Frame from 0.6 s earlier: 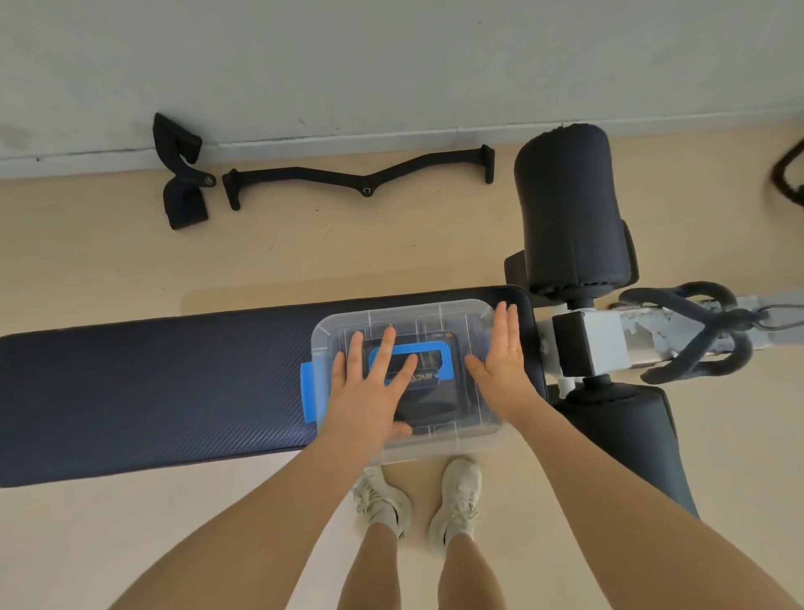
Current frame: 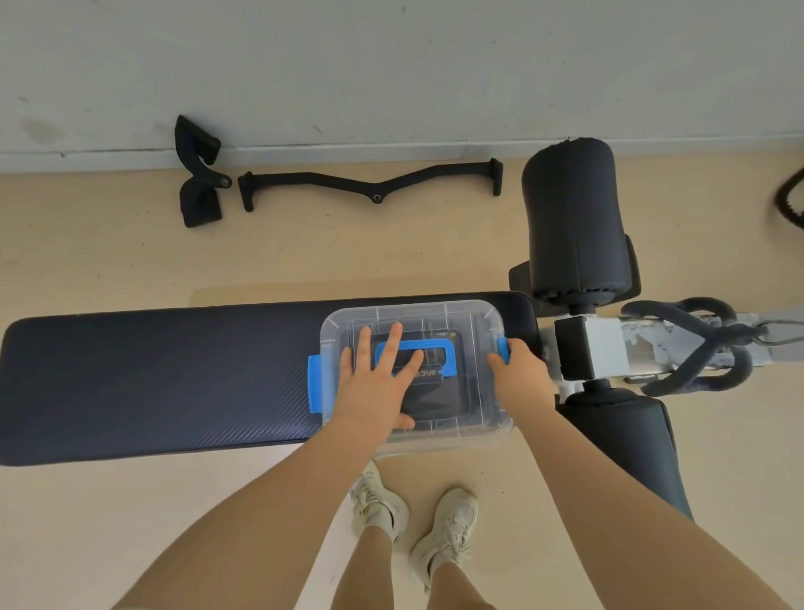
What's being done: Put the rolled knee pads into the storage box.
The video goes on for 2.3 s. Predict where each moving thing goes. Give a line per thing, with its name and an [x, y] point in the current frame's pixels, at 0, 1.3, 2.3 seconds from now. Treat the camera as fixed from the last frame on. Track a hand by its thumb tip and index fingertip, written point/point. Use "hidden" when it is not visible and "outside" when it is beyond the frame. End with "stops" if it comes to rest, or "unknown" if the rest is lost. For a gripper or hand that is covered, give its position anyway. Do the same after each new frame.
clear storage box with blue-handled lid: [415, 374] [458, 379] [462, 380]
left hand: [413, 415]/[418, 344] [382, 372]/[367, 367] [382, 382]/[380, 379]
right hand: [493, 351]/[505, 344] [544, 372]/[549, 364] [430, 422]/[451, 355]

